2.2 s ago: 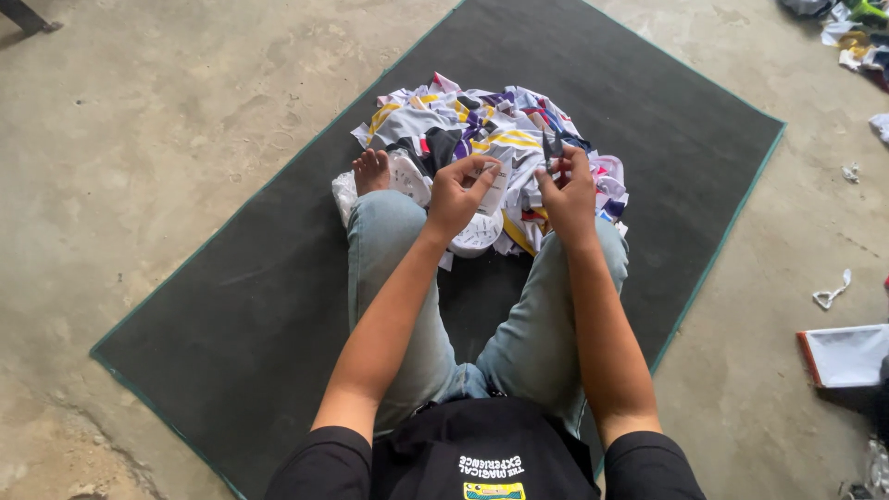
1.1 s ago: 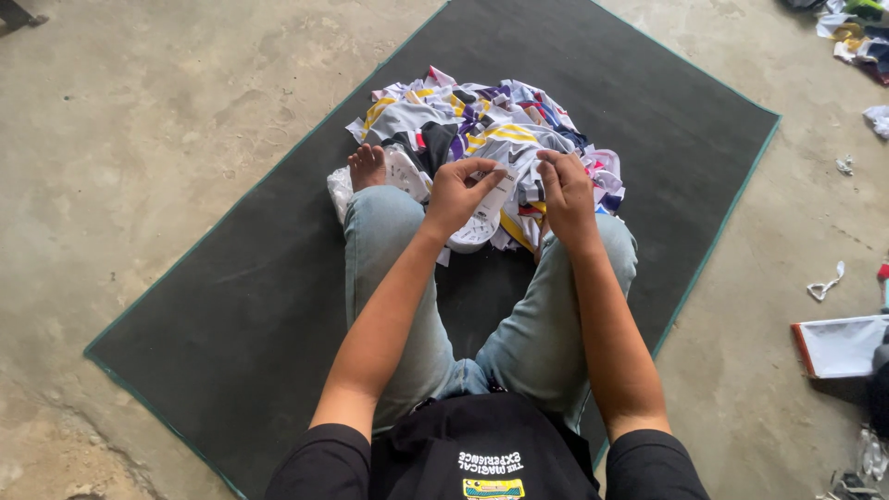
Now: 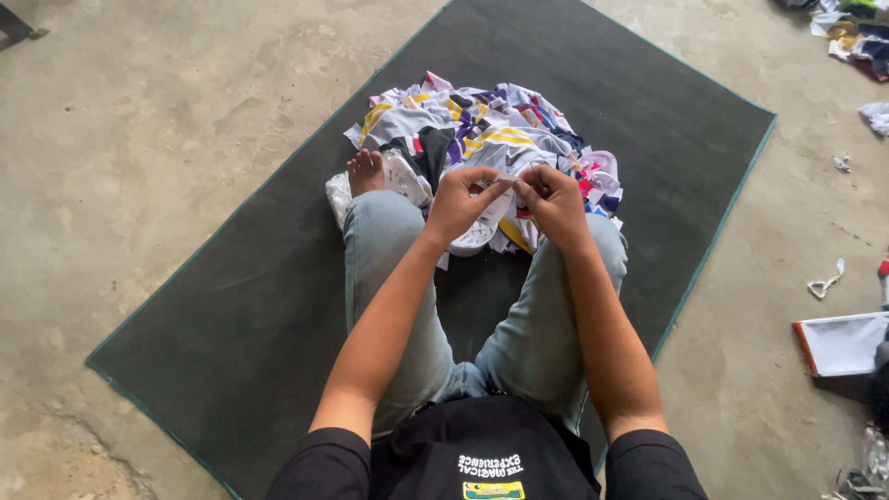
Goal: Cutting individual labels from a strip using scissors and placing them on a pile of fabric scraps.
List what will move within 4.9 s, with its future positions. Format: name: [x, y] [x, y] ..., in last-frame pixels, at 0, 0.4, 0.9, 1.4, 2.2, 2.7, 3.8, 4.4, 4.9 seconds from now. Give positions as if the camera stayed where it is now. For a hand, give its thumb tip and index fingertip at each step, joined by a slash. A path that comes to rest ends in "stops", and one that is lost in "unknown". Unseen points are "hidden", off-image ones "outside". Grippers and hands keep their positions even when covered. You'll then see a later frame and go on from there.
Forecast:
black thread snips: [542, 187] [521, 165] [527, 171] [527, 169] [522, 179] [524, 178] [517, 180] [518, 178] [530, 169]
left hand: [508, 183]/[508, 176] [496, 174]/[492, 168] [496, 171]/[494, 164] [502, 174]/[503, 163] stops
right hand: [513, 184]/[516, 181] [528, 188]/[524, 161] [533, 171]/[517, 157] [524, 177]/[519, 150] [512, 186]/[509, 162] [514, 185]/[513, 160] [511, 186]/[508, 164] [512, 184]/[508, 165] [525, 175]/[523, 155]

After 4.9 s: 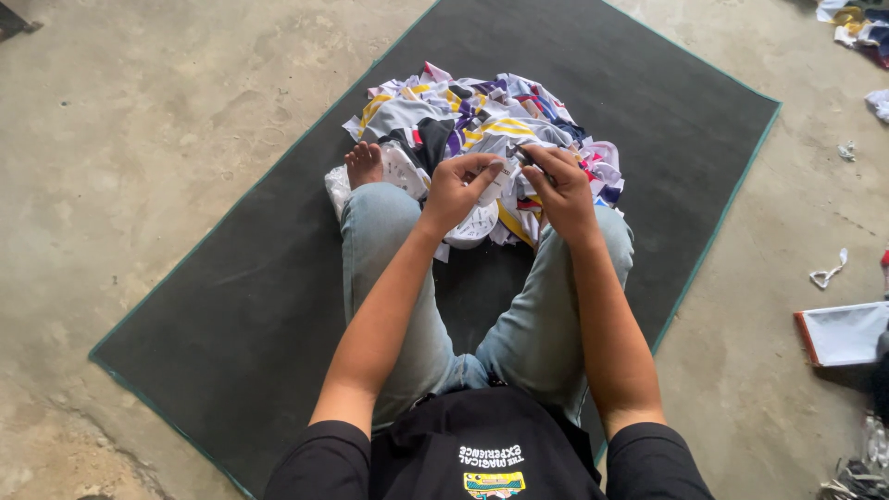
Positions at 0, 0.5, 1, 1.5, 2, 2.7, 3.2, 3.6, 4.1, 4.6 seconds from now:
black thread snips: [529, 160] [519, 171] [519, 172] [518, 172] [518, 173] [529, 161] [519, 174] [519, 174] [530, 164] [522, 172]
right hand: [524, 166]/[522, 146] [513, 179]/[511, 156] [512, 179]/[510, 159] [510, 180]/[508, 160] [512, 180]/[510, 162] [527, 169]/[524, 145] [511, 182]/[509, 160] [511, 183]/[510, 163] [526, 172]/[521, 154] [518, 179]/[514, 161]

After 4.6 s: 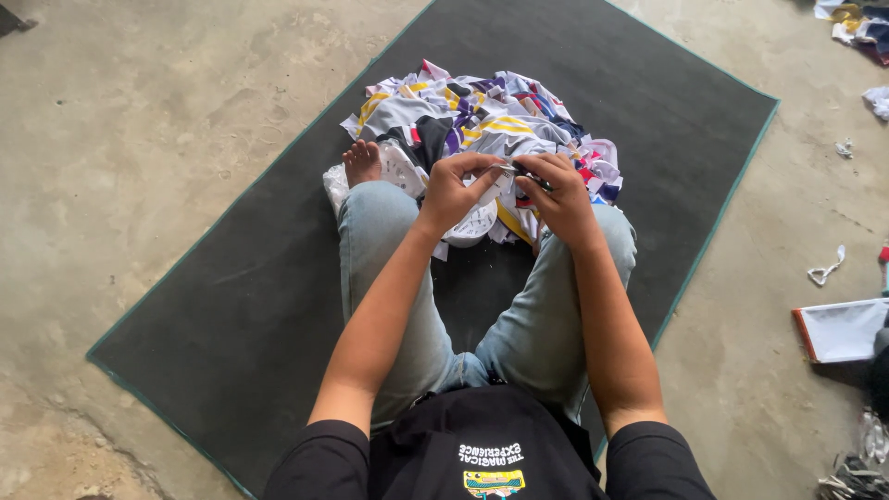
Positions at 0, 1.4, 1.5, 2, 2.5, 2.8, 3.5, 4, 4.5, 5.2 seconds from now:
black thread snips: [521, 169] [526, 161] [525, 164] [520, 172] [517, 173] [529, 170] [530, 163] [543, 184] [538, 184] [520, 174]
right hand: [516, 177]/[513, 159] [525, 170]/[521, 151] [521, 171]/[519, 153] [515, 178]/[511, 160] [514, 177]/[511, 162] [522, 170]/[517, 159] [529, 167]/[522, 150] [517, 181]/[518, 177] [513, 182]/[513, 177] [510, 181]/[511, 161]

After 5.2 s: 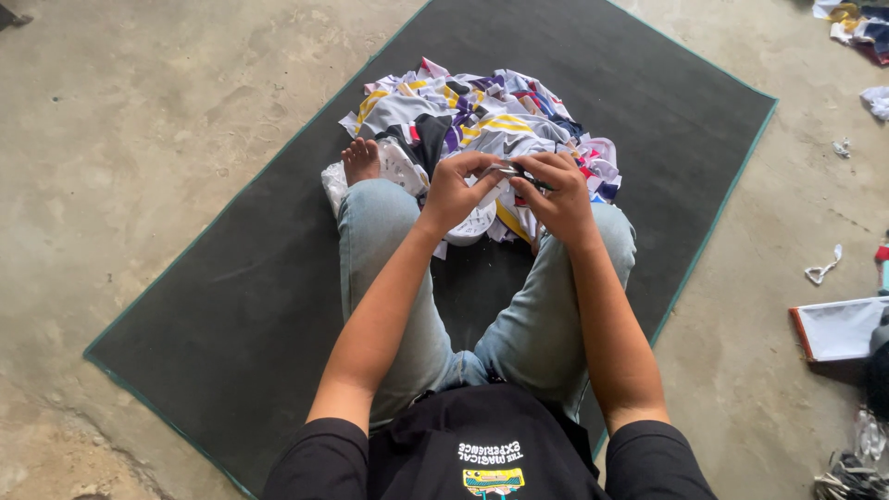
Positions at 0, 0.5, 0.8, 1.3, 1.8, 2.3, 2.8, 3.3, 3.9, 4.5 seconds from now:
black thread snips: [520, 172] [519, 169] [518, 168] [525, 169] [521, 168] [535, 164] [562, 138] [565, 177] [514, 211] [492, 222]
small stack of white labels: [495, 186] [494, 187] [494, 186] [496, 186] [493, 186] [494, 187] [501, 165] [535, 218] hidden hidden
long white label strip: hidden hidden hidden hidden hidden hidden [467, 202] [463, 239] [459, 286] [479, 240]
left hand: [504, 173]/[506, 162] [504, 170]/[506, 162] [504, 170]/[505, 163] [504, 169]/[506, 160] [504, 169]/[505, 160] [506, 170]/[507, 161] [477, 151]/[477, 145] [491, 234]/[485, 236] [495, 365]/[474, 351] [494, 271]/[495, 253]
right hand: [510, 180]/[511, 159] [513, 176]/[513, 160] [512, 176]/[513, 160] [515, 172]/[517, 161] [514, 174]/[515, 159] [517, 174]/[525, 155] [529, 144]/[528, 146] [547, 191]/[553, 192] [502, 220]/[501, 220] [479, 223]/[481, 228]

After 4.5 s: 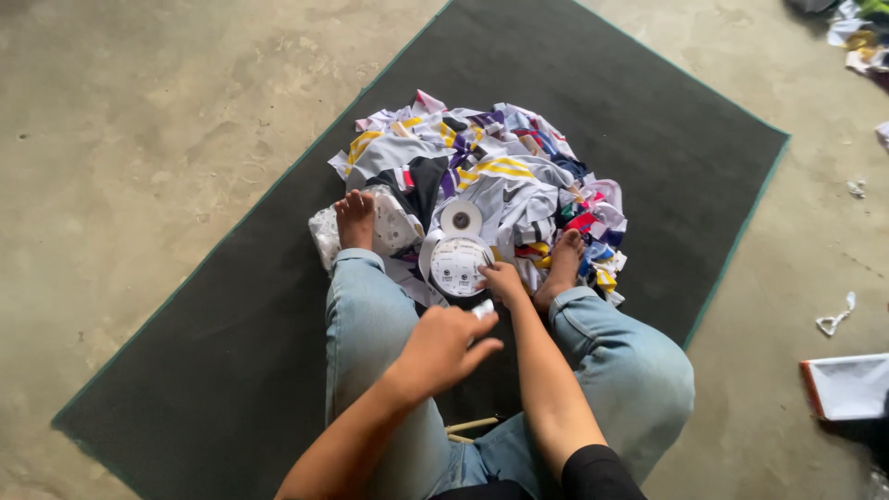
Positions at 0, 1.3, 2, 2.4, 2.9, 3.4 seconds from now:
black thread snips: [490, 264] [534, 133] [555, 144] [537, 155] stops
long white label strip: [481, 310] [470, 176] [488, 165] [480, 172] [458, 159] [455, 148]
left hand: [497, 344]/[497, 322] [463, 139]/[464, 129] [491, 181]/[496, 147] [471, 169]/[474, 141] [450, 156]/[441, 142] [437, 153]/[414, 141]
right hand: [478, 266]/[479, 270] [493, 140]/[495, 137] [509, 151]/[509, 139] [495, 170]/[486, 155] [505, 157]/[489, 144] [493, 161]/[491, 158]

